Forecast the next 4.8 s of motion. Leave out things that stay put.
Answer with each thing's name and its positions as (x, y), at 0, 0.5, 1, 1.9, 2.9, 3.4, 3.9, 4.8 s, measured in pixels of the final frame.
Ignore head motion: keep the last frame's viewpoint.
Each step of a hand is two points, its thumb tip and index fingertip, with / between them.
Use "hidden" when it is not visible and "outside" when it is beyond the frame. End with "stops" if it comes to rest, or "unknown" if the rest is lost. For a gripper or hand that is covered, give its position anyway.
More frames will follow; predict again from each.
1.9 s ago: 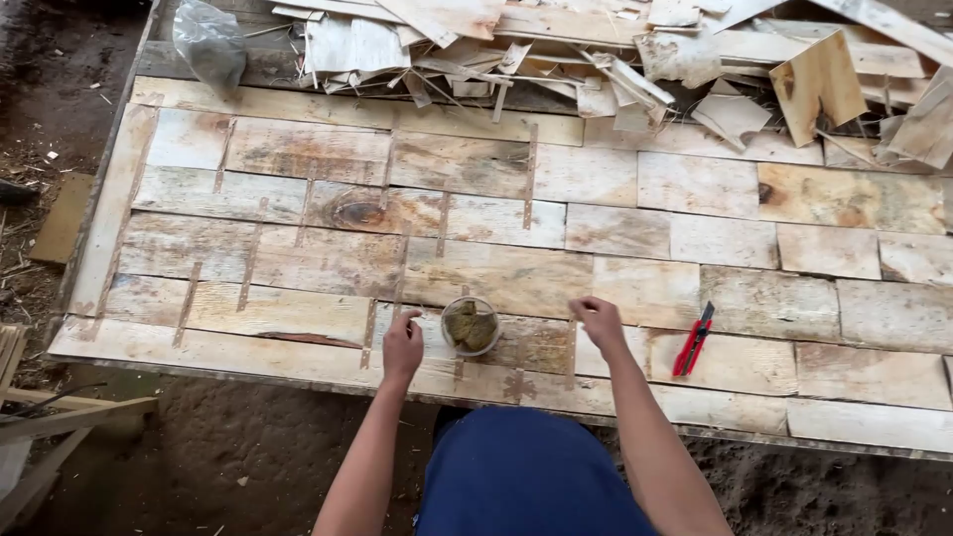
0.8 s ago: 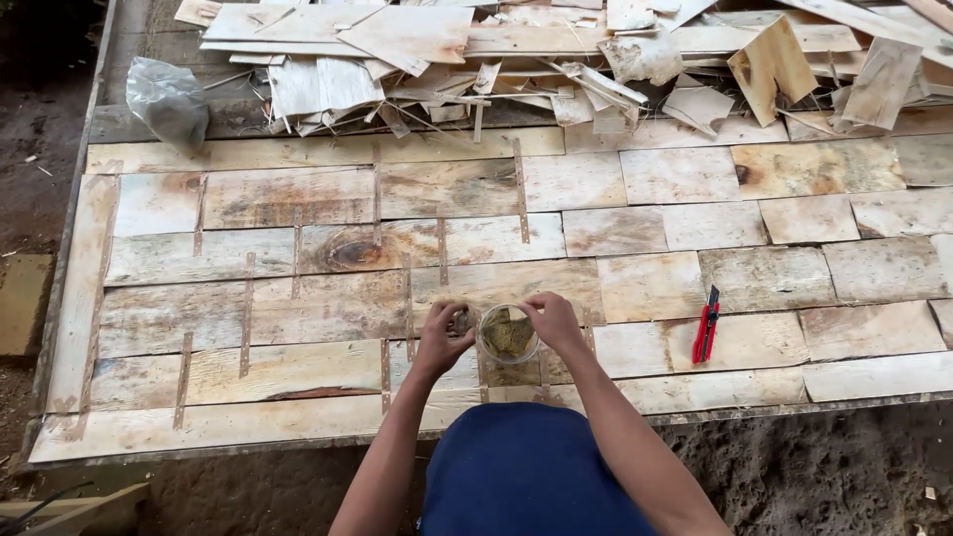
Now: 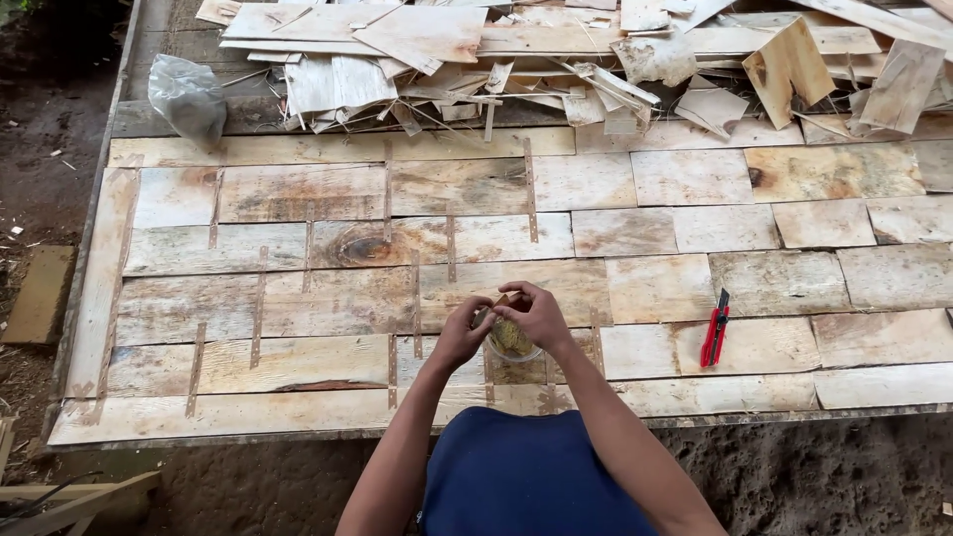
strip of perforated brown tape: hidden (502, 309) (512, 304) (533, 294) (511, 288) (511, 301) (513, 295) (510, 287)
left hand: (495, 314)/(495, 305) (497, 313)/(500, 326) (494, 316)/(495, 331) (485, 320)/(488, 334) (493, 313)/(498, 323) (499, 314)/(496, 317) (496, 317)/(493, 316) (493, 312)/(497, 309)
right hand: (491, 311)/(497, 289) (510, 300)/(514, 292) (530, 290)/(537, 281) (571, 272)/(581, 265) (503, 303)/(506, 302) (497, 312)/(501, 301) (494, 316)/(498, 300) (499, 309)/(508, 299)

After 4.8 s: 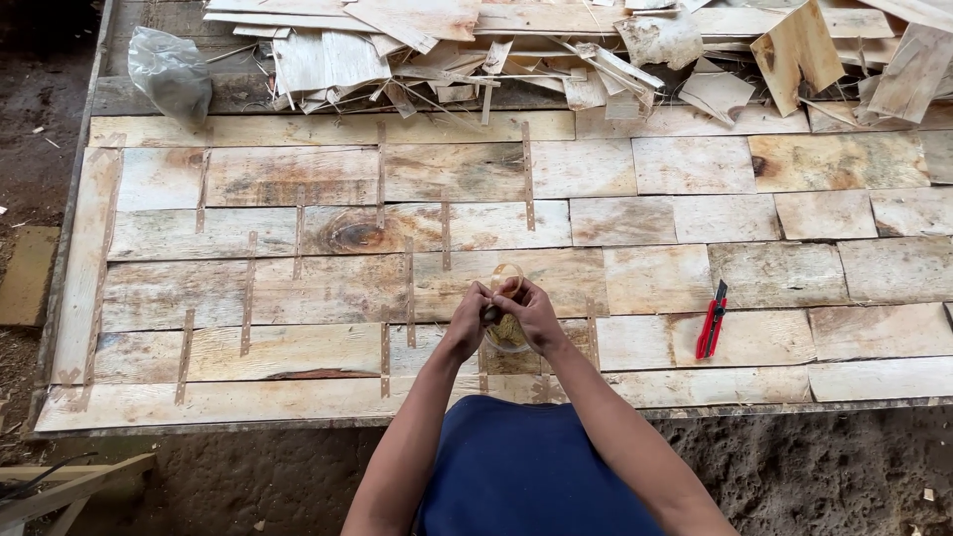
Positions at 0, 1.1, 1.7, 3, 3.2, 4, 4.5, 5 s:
small roll of brown tape: (488, 311) hidden (427, 328) stops
strip of perforated brown tape: (506, 275) (522, 275) (490, 313) (475, 308) stops
left hand: (488, 301)/(492, 298) (453, 321)/(431, 306) (470, 322)/(473, 319) (506, 351)/(510, 319) (507, 350)/(510, 320) (509, 352)/(511, 319) stops
right hand: (494, 298)/(504, 288) (516, 279)/(518, 272) (513, 323)/(517, 308) (524, 326)/(518, 328) (519, 327)/(518, 327) (506, 329)/(516, 337) (506, 330)/(508, 333) (513, 325)/(514, 331)

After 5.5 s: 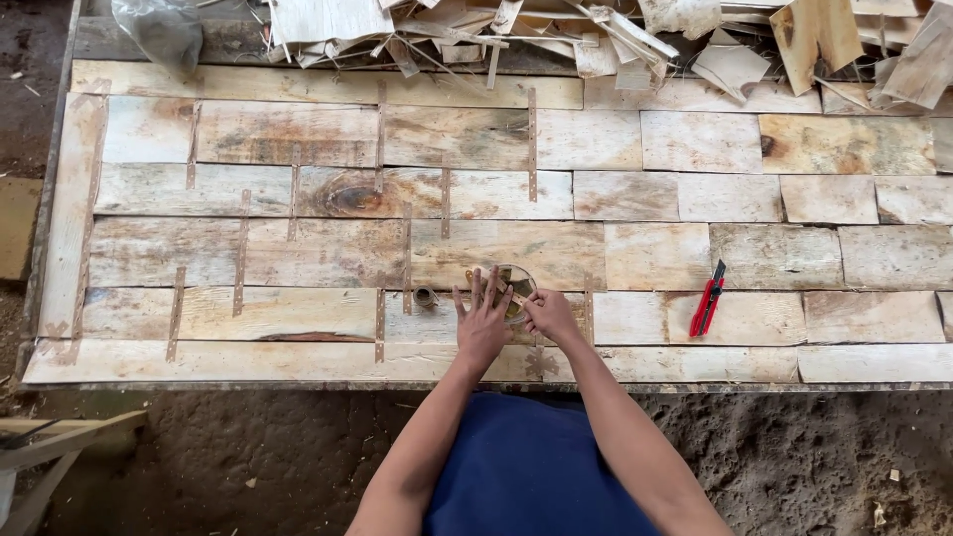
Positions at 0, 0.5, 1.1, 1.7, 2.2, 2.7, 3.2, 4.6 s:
strip of perforated brown tape: (494, 290) (528, 299) (558, 301) (697, 293) (684, 281) (672, 260) (695, 244) (667, 253)
left hand: (502, 331)/(512, 289) (515, 329)/(516, 287) (522, 327)/(518, 287) (608, 295)/(594, 261) (675, 284)/(681, 267) (666, 260)/(661, 235) (638, 252)/(626, 231) (635, 303)/(627, 282)
right hand: (524, 304)/(523, 309) (555, 311)/(553, 315) (605, 314)/(604, 321) (703, 284)/(703, 298) (700, 274)/(688, 289) (689, 257)/(690, 240) (711, 242)/(727, 218) (715, 215)/(719, 195)

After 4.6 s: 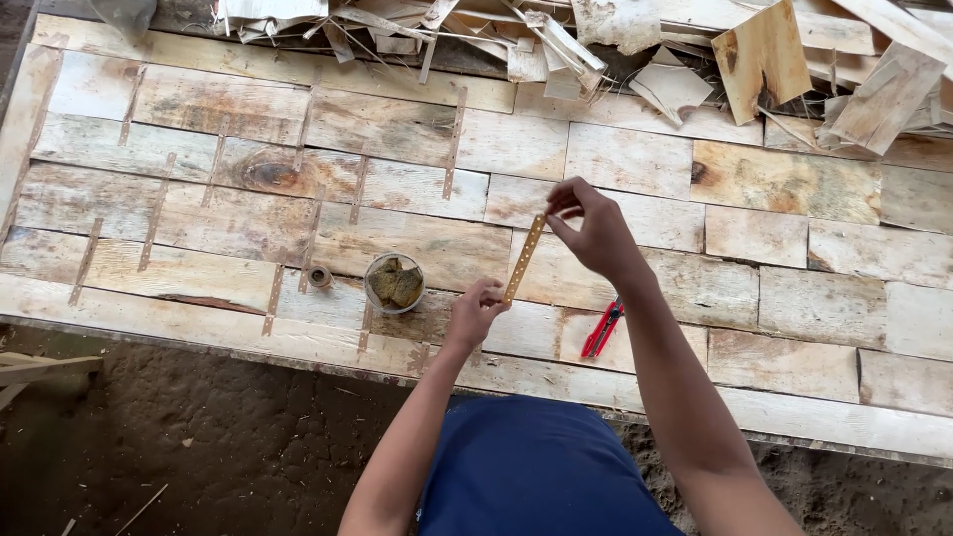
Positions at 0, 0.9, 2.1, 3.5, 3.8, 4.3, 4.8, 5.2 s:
left hand: (508, 309)/(503, 286) (505, 317)/(493, 317) stops
right hand: (548, 221)/(550, 201) (522, 216)/(522, 199) (518, 216)/(518, 203) (513, 216)/(524, 206) (514, 223)/(528, 210) (510, 233)/(527, 221) (508, 237)/(525, 220) (507, 247)/(525, 222)

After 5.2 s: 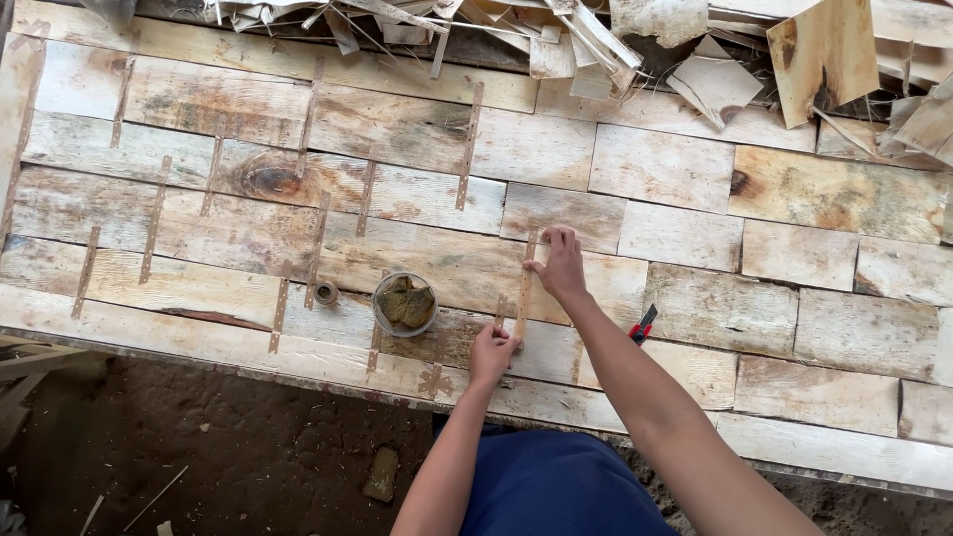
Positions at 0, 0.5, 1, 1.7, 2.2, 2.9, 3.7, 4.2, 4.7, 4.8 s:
left hand: (516, 340)/(507, 340) (517, 341)/(507, 340) (517, 342)/(508, 341) (518, 342)/(508, 341) (517, 343)/(508, 339) (511, 336)/(507, 342) (511, 368)/(523, 335) (516, 356)/(525, 324) (523, 341)/(529, 315) (522, 339)/(528, 316)
right hand: (524, 264)/(544, 238) (521, 277)/(542, 243) (518, 287)/(540, 242) (517, 298)/(545, 254) (515, 314)/(548, 263) (511, 331)/(550, 277) (529, 345)/(540, 303) (541, 346)/(524, 311) (539, 314)/(522, 278) (540, 306)/(526, 267)

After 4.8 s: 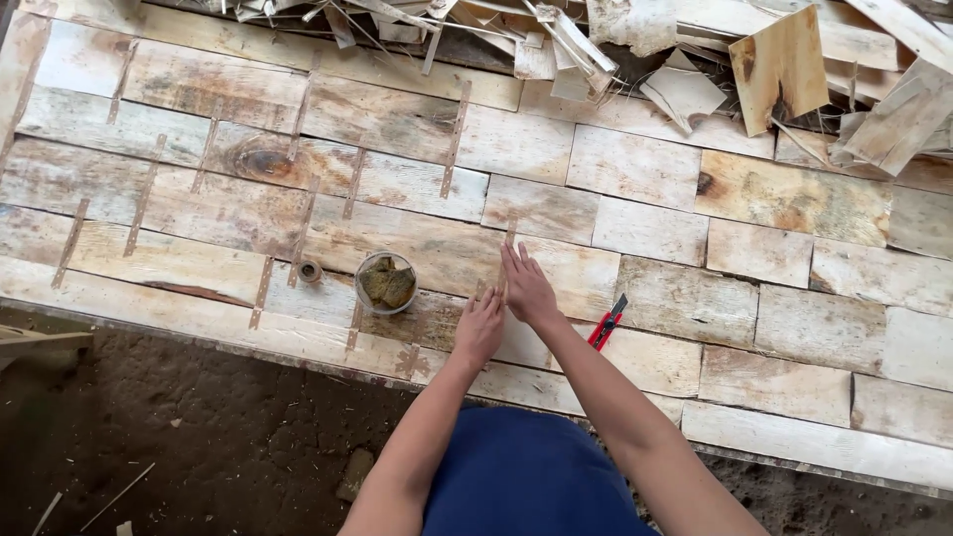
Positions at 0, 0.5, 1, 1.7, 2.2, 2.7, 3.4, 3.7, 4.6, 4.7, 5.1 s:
small roll of brown tape: (310, 271) (310, 271) (310, 271) (310, 271) (310, 274) (316, 265) (347, 264) (345, 266) (352, 271) stops
clear plastic cup with sponge: (386, 283) (386, 283) (386, 283) (386, 283) (384, 284) (392, 281) (366, 277) stops
left hand: (496, 320)/(504, 299) (502, 319)/(502, 298) (501, 314)/(503, 302) (408, 322)/(406, 345) (298, 291)/(301, 269) (304, 282)/(317, 270) (341, 267)/(343, 249) (341, 266)/(346, 254) (354, 283)/(352, 258) (353, 280)/(349, 258) (358, 288)/(358, 263)
right hand: (514, 286)/(502, 248) (507, 264)/(505, 235) (498, 264)/(502, 264) (430, 296)/(431, 309) (391, 296)/(404, 288) (411, 285)/(418, 277) (335, 269)/(339, 268) (339, 259)/(338, 259) (337, 272)/(344, 265) (339, 271)/(345, 265) (343, 273)/(352, 260)

